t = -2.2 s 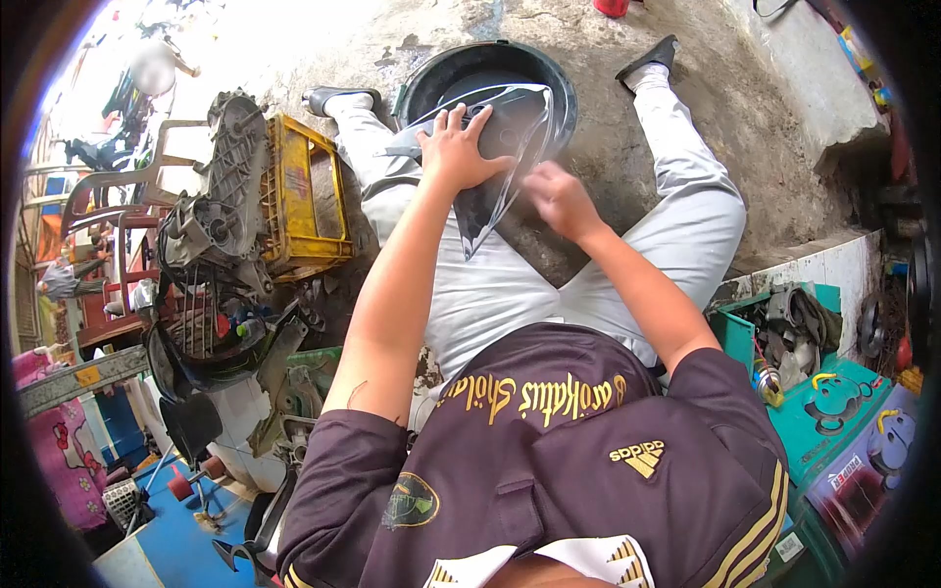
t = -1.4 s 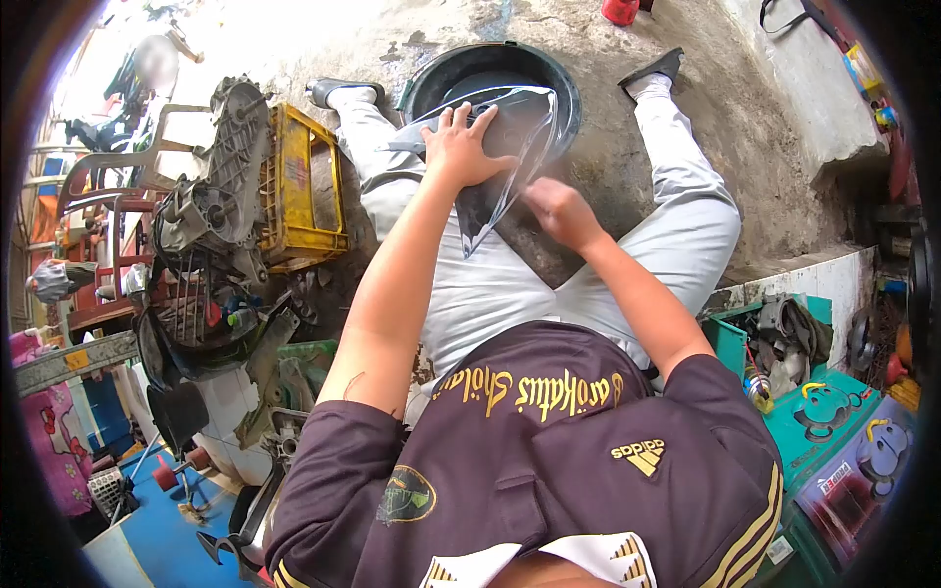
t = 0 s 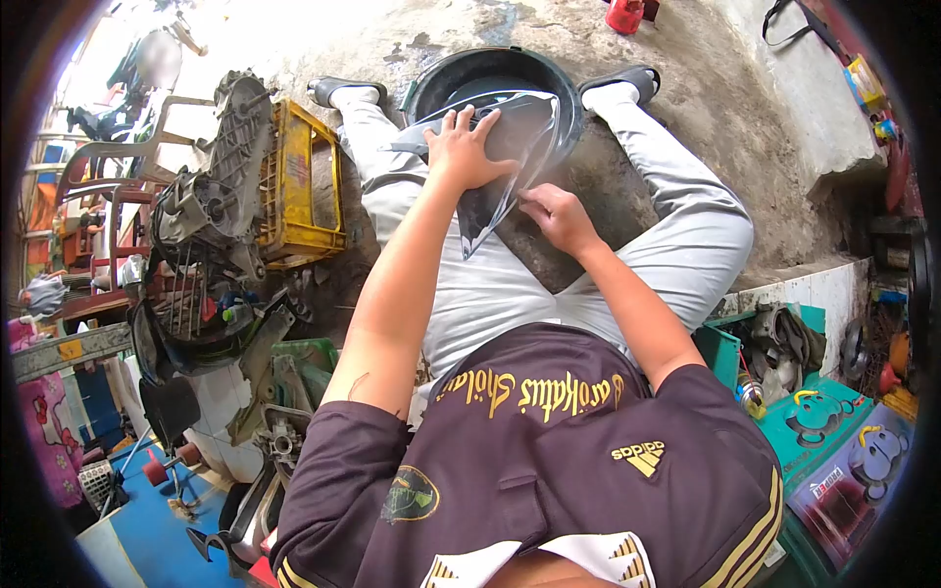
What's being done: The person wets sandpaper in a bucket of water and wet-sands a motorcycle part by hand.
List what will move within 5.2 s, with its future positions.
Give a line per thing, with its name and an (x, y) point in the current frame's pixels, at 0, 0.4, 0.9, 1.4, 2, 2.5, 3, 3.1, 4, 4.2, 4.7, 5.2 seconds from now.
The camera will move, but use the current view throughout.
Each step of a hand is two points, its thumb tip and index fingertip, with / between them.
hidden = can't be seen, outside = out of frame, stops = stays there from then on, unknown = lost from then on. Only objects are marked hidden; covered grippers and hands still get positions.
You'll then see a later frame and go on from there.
small folded piece of sandpaper: (519, 198) (530, 184) (535, 177) (531, 180) (531, 182) (535, 181) (533, 180) (521, 196) (538, 181) (529, 193) (587, 155) (595, 170)
right hand: (526, 208)/(522, 195) (533, 196)/(531, 183) (536, 186)/(538, 177) (530, 190)/(531, 182) (532, 189)/(534, 181) (537, 185)/(538, 177) (536, 186)/(537, 180) (525, 202)/(524, 195) (542, 196)/(537, 185) (535, 205)/(530, 195) (592, 157)/(587, 159) (602, 166)/(607, 177)

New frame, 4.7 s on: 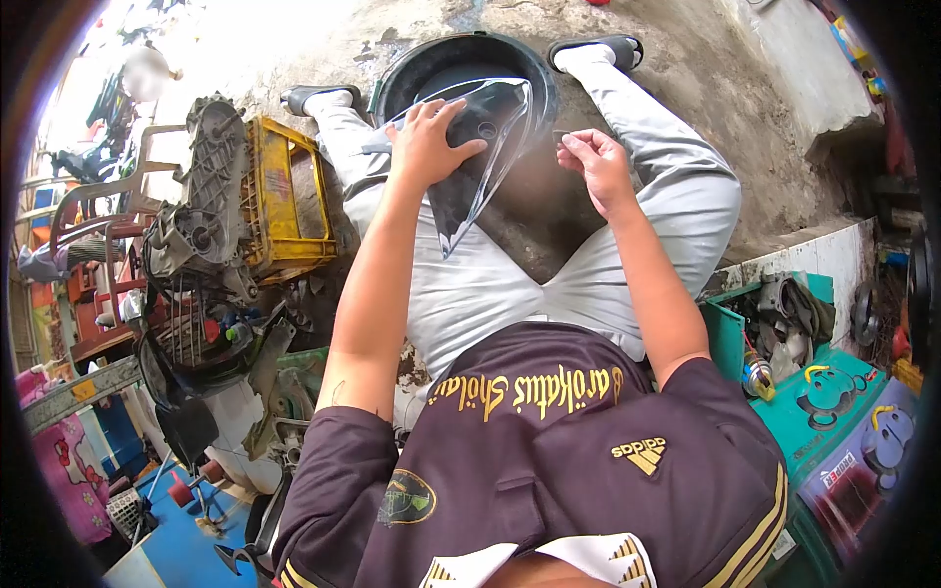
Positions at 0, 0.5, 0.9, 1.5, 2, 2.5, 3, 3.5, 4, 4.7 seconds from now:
small folded piece of sandpaper: (562, 138) (572, 153) (562, 154) (535, 155) (537, 158) (514, 159) (520, 162) (516, 163) (514, 165) (520, 158)
left hand: (483, 148)/(462, 104) (485, 157)/(467, 117) (486, 161)/(471, 109) (488, 159)/(468, 107) (503, 158)/(472, 102) (491, 165)/(467, 105) stops
right hand: (567, 139)/(563, 142) (578, 148)/(585, 159) (564, 142)/(570, 148) (531, 160)/(535, 151) (532, 151)/(533, 154) (515, 160)/(520, 155) (520, 164)/(526, 162) (515, 167)/(521, 162) (512, 170)/(521, 166) (519, 164)/(523, 159)

